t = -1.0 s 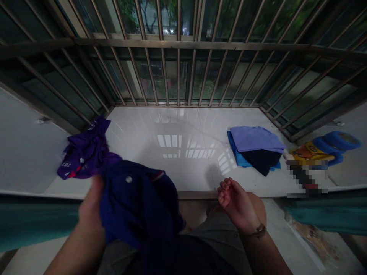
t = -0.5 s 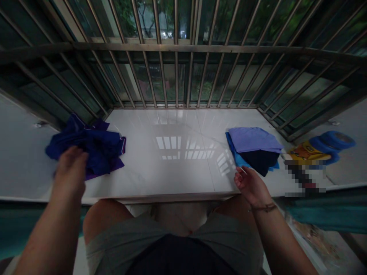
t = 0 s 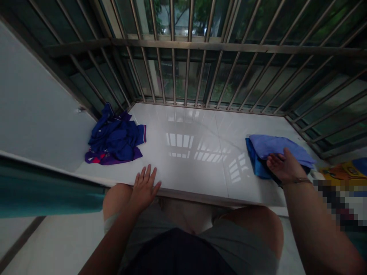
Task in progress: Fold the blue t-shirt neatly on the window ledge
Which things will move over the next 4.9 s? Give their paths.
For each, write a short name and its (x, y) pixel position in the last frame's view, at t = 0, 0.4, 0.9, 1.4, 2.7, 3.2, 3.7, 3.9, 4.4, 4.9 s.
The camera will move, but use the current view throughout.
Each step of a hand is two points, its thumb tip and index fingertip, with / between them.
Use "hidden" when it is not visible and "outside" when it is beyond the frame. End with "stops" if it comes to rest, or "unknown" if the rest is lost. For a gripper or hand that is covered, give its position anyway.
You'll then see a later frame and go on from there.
lavender shirt: (279, 147) (279, 147) (279, 147) (277, 149) (271, 141) (200, 196) (207, 218) (200, 210) (182, 237) (184, 238)
left hand: (157, 182)/(155, 169) (158, 182)/(155, 169) (158, 182)/(155, 169) (157, 182)/(155, 169) (158, 182)/(155, 169) (203, 239)/(199, 189) unknown

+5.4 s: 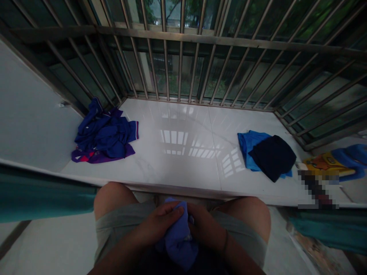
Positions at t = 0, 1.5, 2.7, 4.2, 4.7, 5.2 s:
lavender shirt: (179, 232) (189, 200) (194, 223) (172, 215) (195, 223) (104, 126)
left hand: (184, 207)/(189, 213) (179, 212)/(172, 181) (187, 214)/(188, 209) (161, 201)/(157, 210) (191, 224)/(195, 222) (96, 133)/(82, 114)
right hand: (179, 222)/(174, 217) (196, 208)/(190, 201) (190, 220)/(180, 206) (197, 204)/(189, 200) (193, 225)/(179, 222) (171, 249)/(166, 232)

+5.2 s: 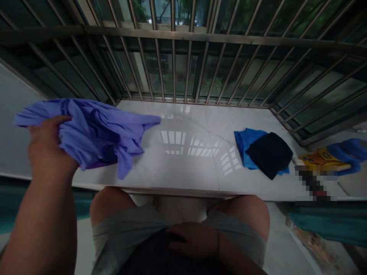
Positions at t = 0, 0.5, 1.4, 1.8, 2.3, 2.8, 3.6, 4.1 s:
lavender shirt: (95, 131) (102, 134) stops
left hand: (87, 139)/(70, 119) (147, 178)/(144, 166) (144, 177)/(143, 167) (143, 178)/(143, 166) (143, 177)/(144, 167) (143, 177)/(144, 167) (143, 177)/(143, 166) (151, 170)/(149, 161)
right hand: (169, 254)/(164, 236) (225, 171)/(224, 167) (237, 163)/(240, 157) (236, 166)/(239, 159) (236, 165)/(240, 160) (236, 165)/(239, 160) (237, 165)/(239, 161) (240, 166)/(243, 160)

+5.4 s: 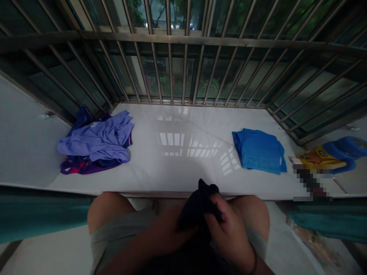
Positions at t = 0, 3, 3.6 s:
black garment: (198, 214) (97, 141) (97, 141)
blue two-tone shirt: (259, 150) (259, 150) (240, 156)
left hand: (199, 228)/(207, 209) (115, 166)/(108, 159) (144, 188)/(140, 176)
right hand: (208, 210)/(202, 207) (236, 165)/(246, 158) (238, 163)/(236, 165)

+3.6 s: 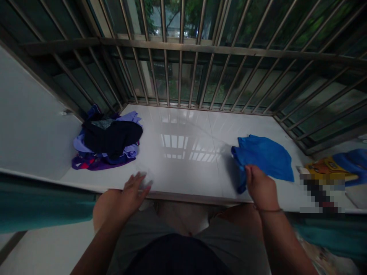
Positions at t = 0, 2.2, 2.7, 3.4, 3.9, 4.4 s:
blue two-tone shirt: (247, 162) (209, 221) (169, 184) (109, 129) stops
blue t-shirt with white print: hidden (267, 156) (267, 156) (267, 156) (261, 152) (212, 175)
left hand: (149, 188)/(145, 175) (195, 230)/(198, 205) (154, 161)/(159, 162) (144, 159)/(139, 153) (143, 158)/(141, 155) (200, 210)/(198, 195)
right hand: (244, 169)/(242, 171) (221, 220)/(208, 233) (254, 200)/(252, 223) (242, 162)/(255, 153) (256, 156)/(253, 161) (198, 203)/(191, 200)

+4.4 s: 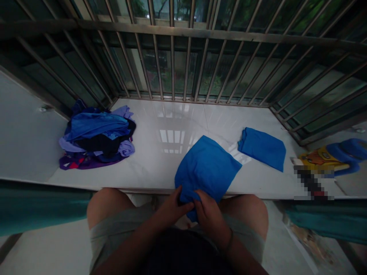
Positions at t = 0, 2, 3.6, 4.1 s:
blue t-shirt with white print: (205, 171) hidden (94, 131) (94, 131)
plain blue t-shirt: (263, 147) (263, 147) (260, 144) (228, 150)
right hand: (193, 199)/(186, 196) (233, 175)/(231, 175) (259, 134)/(261, 137) (227, 174)/(225, 172)

